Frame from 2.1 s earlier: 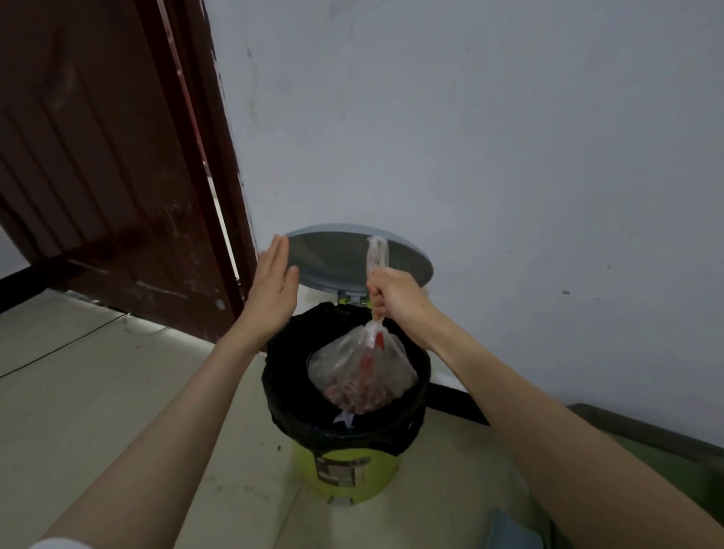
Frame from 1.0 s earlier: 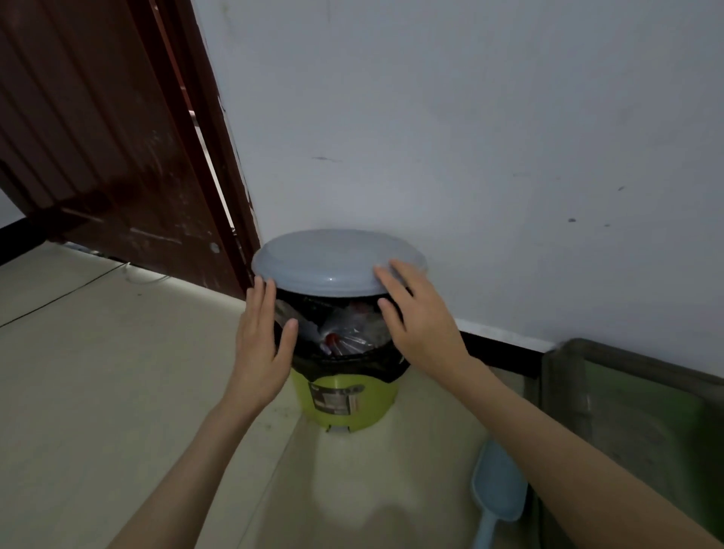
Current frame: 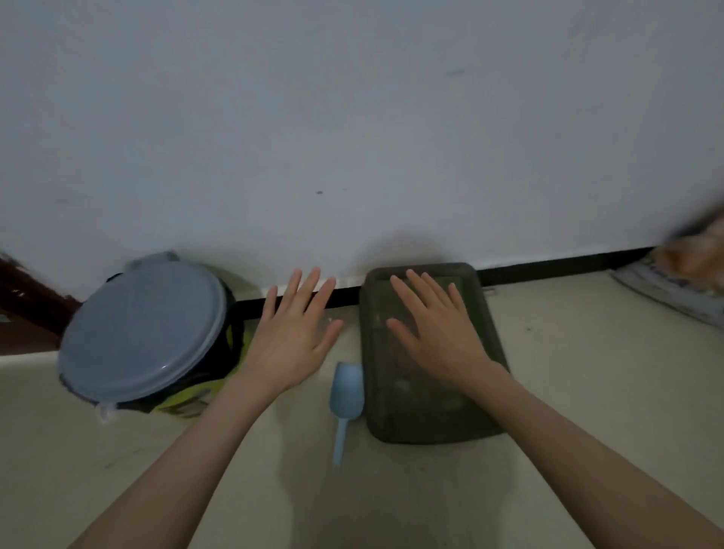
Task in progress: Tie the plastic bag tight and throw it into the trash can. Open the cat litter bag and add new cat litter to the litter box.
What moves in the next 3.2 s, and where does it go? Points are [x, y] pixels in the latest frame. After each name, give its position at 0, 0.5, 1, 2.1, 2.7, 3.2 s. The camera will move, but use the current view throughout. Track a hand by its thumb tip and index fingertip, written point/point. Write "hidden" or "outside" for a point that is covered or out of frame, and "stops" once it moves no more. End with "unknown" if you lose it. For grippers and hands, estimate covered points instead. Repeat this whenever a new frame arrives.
orange and white cat litter bag: [684, 269] [684, 269] [684, 269] [664, 270] [667, 276] [677, 312]
left hand: [338, 321]/[328, 274] outside/[705, 101] outside outside outside outside
right hand: [390, 314]/[395, 270] outside outside outside outside outside

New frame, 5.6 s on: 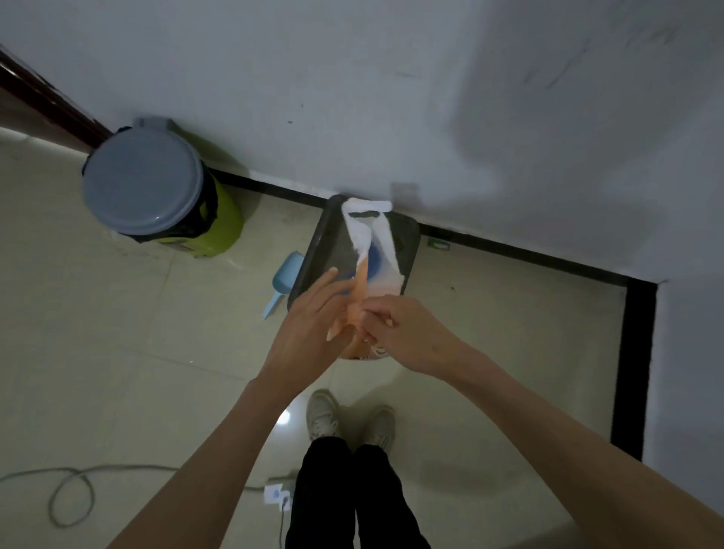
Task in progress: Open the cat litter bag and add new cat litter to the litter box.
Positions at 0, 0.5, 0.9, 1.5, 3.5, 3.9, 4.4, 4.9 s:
orange and white cat litter bag: [370, 292] [399, 309] [402, 319] [396, 314] [378, 319] [374, 333] [399, 332] [393, 334]
left hand: [362, 329]/[362, 302] [396, 322]/[378, 329] [401, 326]/[395, 334] [399, 311]/[405, 331] [365, 252]/[329, 286] [347, 276]/[314, 301] [398, 291]/[384, 317] [388, 286]/[379, 303]
right hand: [357, 313]/[353, 335] [384, 315]/[391, 337] [404, 316]/[398, 320] [361, 361]/[384, 343] [448, 336]/[407, 327] [452, 355]/[417, 341] [434, 338]/[414, 337] [413, 352]/[411, 356]

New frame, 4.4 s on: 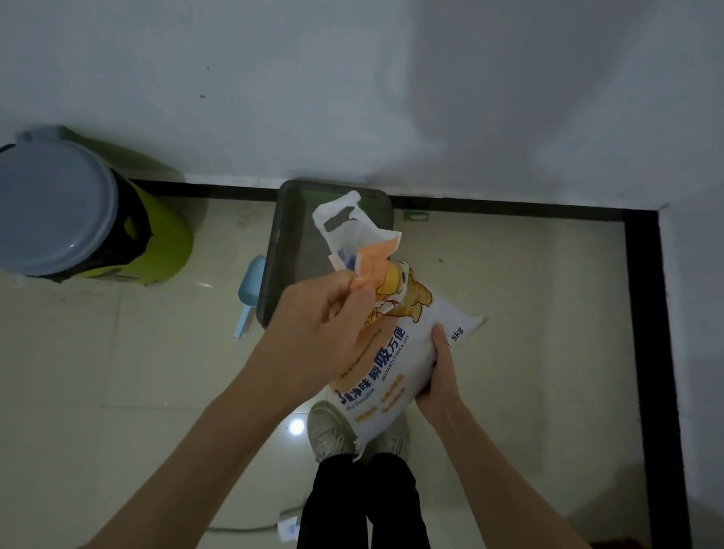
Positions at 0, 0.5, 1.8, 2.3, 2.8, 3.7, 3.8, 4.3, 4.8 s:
orange and white cat litter bag: [385, 328] [380, 330] [375, 314] [371, 311] [367, 307] [370, 306] [370, 307] [375, 312] [346, 296]
left hand: [366, 277]/[351, 320] [358, 273]/[349, 298] [324, 275]/[323, 285] [323, 275]/[331, 280] [312, 270]/[321, 275] [312, 273]/[321, 278] [313, 275]/[322, 280] [317, 275]/[323, 281] [342, 257]/[348, 262]
right hand: [431, 324]/[408, 326] [411, 344]/[409, 349] [398, 328]/[397, 312] [389, 318]/[387, 303] [385, 312]/[384, 296] [388, 310]/[388, 297] [389, 311]/[388, 298] [415, 329]/[415, 322] [408, 339]/[406, 348]

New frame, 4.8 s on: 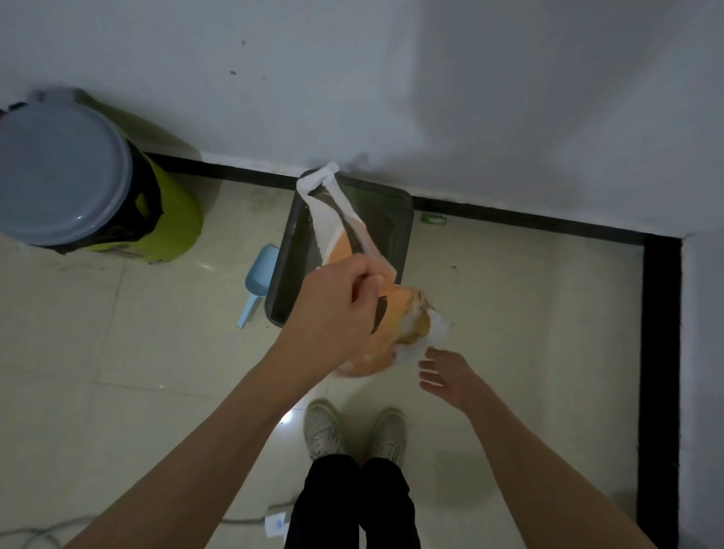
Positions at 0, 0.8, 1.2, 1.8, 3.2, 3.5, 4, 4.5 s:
orange and white cat litter bag: [379, 308] [375, 281] [378, 286] [471, 281] [642, 290] [642, 291] [642, 283] [642, 283]
left hand: [378, 267]/[384, 272] [351, 303]/[366, 315] [357, 349]/[366, 362] [610, 346]/[578, 347] outside outside outside [668, 336]/[614, 256]
right hand: [422, 350]/[418, 358] [393, 231]/[389, 254] [443, 284]/[439, 310] outside outside outside outside outside/[718, 287]

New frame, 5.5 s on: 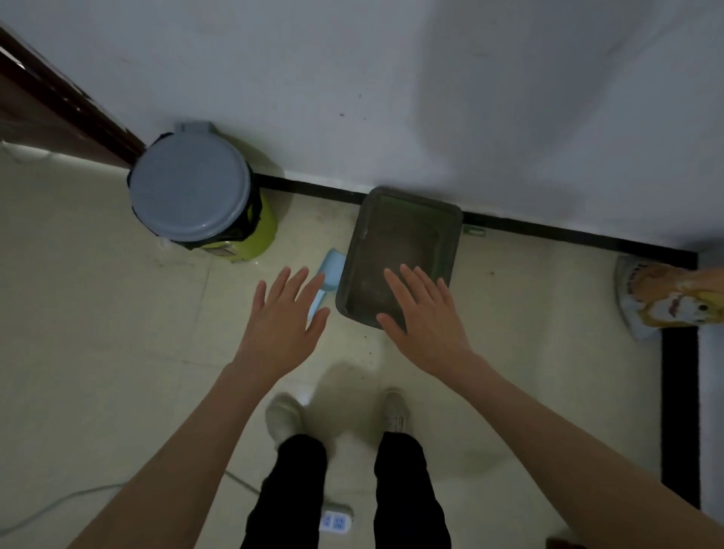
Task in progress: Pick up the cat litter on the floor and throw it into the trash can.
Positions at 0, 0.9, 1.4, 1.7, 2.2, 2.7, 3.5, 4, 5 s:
loose cat litter granules: hidden [364, 358] [364, 358] [364, 358] [364, 368] [362, 372] [353, 364] [364, 372] [373, 376]
left hand: [327, 304]/[319, 269] [305, 373]/[319, 353] [343, 364]/[348, 350] [349, 370]/[350, 352] [354, 365]/[353, 363] [363, 373]/[364, 370] [347, 364]/[346, 356] [349, 359]/[351, 349] [348, 349]/[350, 357]
right hand: [380, 310]/[389, 264] [358, 393]/[373, 375] [362, 381]/[369, 376] [365, 377]/[369, 376] [368, 378]/[367, 378] [371, 368]/[359, 364] [352, 365]/[362, 366] [364, 367]/[363, 370] [373, 371]/[372, 372]

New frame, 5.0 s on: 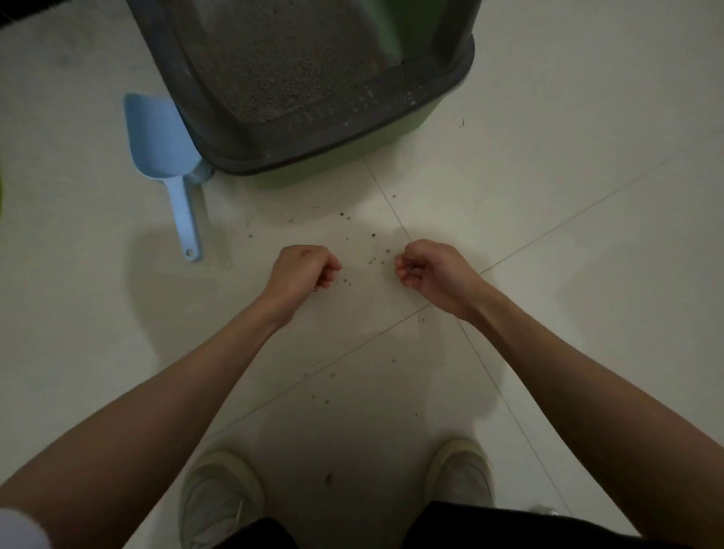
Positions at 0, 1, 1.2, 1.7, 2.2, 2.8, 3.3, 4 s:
loose cat litter granules: [408, 269] [393, 265] [394, 256] [383, 263] [359, 276] [394, 239] [377, 229] [348, 215]
left hand: [324, 260]/[340, 268] [352, 273]/[347, 271] [346, 260]/[347, 261] [343, 279]/[335, 274] [314, 261]/[310, 260] [353, 235]/[343, 232] [342, 225]/[329, 221] [281, 239]/[287, 235]
right hand: [401, 258]/[404, 258] [389, 252]/[386, 249] [394, 248]/[387, 254] [381, 258]/[377, 264] [354, 281]/[359, 275] [386, 225]/[377, 234] [373, 225]/[373, 228] [344, 212]/[348, 207]

